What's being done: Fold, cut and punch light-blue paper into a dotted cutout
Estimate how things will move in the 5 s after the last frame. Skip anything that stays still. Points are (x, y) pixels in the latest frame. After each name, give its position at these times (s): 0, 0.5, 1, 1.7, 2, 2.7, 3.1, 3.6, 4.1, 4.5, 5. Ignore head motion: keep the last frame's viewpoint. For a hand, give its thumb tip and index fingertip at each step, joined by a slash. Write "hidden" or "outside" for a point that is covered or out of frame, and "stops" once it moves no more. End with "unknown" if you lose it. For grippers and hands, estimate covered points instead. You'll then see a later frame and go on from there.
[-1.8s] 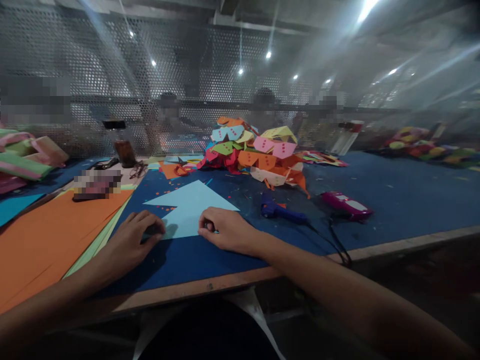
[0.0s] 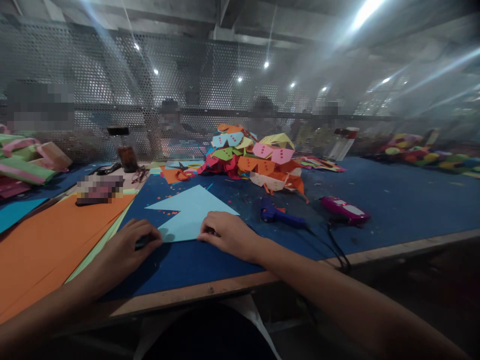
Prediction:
left hand: (163, 238)/(158, 243) (165, 236)/(156, 243) (163, 234)/(156, 240) (161, 235)/(156, 241) (162, 235)/(156, 241) (158, 234)/(156, 239) (156, 234)/(156, 238) (154, 234)/(155, 238) (150, 233)/(155, 238) (142, 236)/(154, 238) (145, 237)/(161, 241)
right hand: (198, 239)/(204, 236) (198, 236)/(210, 235) (205, 235)/(216, 235) (229, 231)/(237, 233) (230, 229)/(237, 233) (232, 228)/(241, 232) (232, 227)/(240, 231) (236, 228)/(240, 230) (244, 228)/(239, 229) stops

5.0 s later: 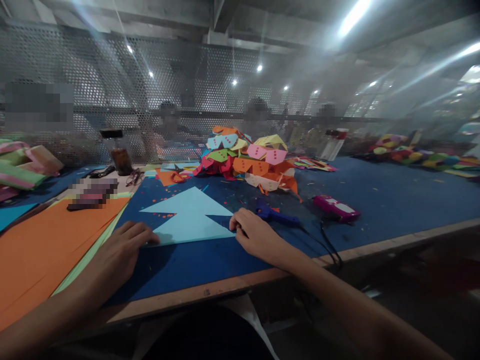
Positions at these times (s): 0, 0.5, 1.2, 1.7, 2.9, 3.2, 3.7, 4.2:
left hand: (140, 241)/(156, 244) (144, 270)/(153, 267) (165, 265)/(173, 242) (172, 267)/(176, 243) (179, 267)/(182, 244) (179, 268)/(186, 242) (182, 269)/(188, 242) (185, 269)/(190, 242)

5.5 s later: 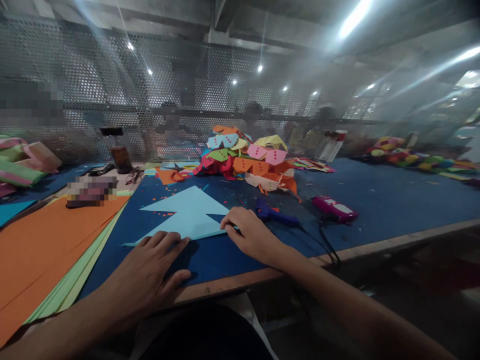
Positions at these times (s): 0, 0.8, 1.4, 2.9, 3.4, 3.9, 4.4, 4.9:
left hand: (187, 267)/(191, 242) (186, 267)/(190, 245) (187, 268)/(187, 251) (190, 265)/(195, 240) (193, 265)/(198, 239) (196, 265)/(199, 239) (199, 265)/(202, 239) (202, 265)/(205, 240)
right hand: (227, 225)/(224, 230) (192, 235)/(197, 237) (191, 236)/(195, 239) (208, 234)/(215, 236) (221, 232)/(226, 235) stops

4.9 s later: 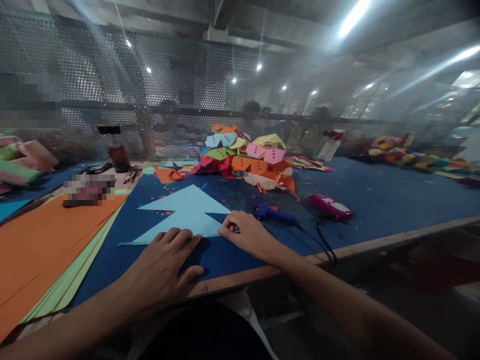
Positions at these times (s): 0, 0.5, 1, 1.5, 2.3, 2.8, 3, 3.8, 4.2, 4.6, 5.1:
left hand: (200, 263)/(203, 238) (204, 263)/(206, 237) (210, 268)/(208, 239) (208, 268)/(209, 244) (210, 260)/(214, 238) stops
right hand: (219, 230)/(225, 233) (219, 230)/(225, 233) (219, 230)/(225, 233) (219, 230)/(225, 234) (219, 229)/(225, 233) (223, 227)/(228, 232) (224, 228)/(228, 232) (235, 229)/(231, 228) (237, 230)/(229, 231) (220, 231)/(217, 230) (230, 232)/(220, 231)

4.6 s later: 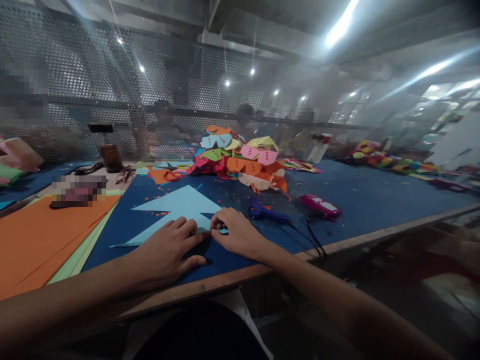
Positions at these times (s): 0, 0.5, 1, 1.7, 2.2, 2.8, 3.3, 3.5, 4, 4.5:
left hand: (207, 260)/(210, 238) (207, 260)/(210, 238) (207, 260)/(211, 237) (194, 238)/(198, 246) (191, 234)/(193, 239) (183, 235)/(189, 238) (173, 237)/(179, 239) (170, 238)/(174, 239) (161, 239)/(161, 241) (145, 239)/(145, 243)
right hand: (216, 231)/(213, 230) (226, 231)/(216, 231) (235, 229)/(220, 230) (212, 229)/(204, 230) (203, 234)/(201, 232) stops

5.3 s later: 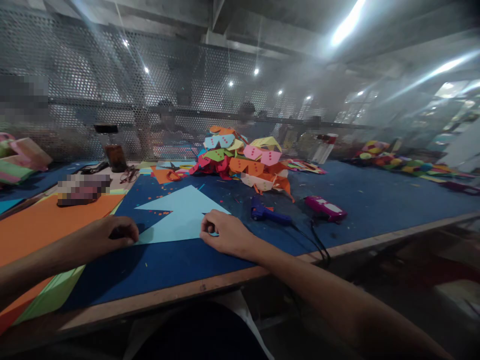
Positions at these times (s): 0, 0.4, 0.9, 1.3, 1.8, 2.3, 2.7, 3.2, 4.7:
left hand: (133, 238)/(133, 242) (127, 238)/(129, 242) (126, 240)/(124, 243) (124, 239)/(124, 243) (123, 238)/(124, 242) (132, 237)/(126, 242) (129, 236)/(126, 239) (119, 238)/(124, 238) (152, 237)/(150, 244)

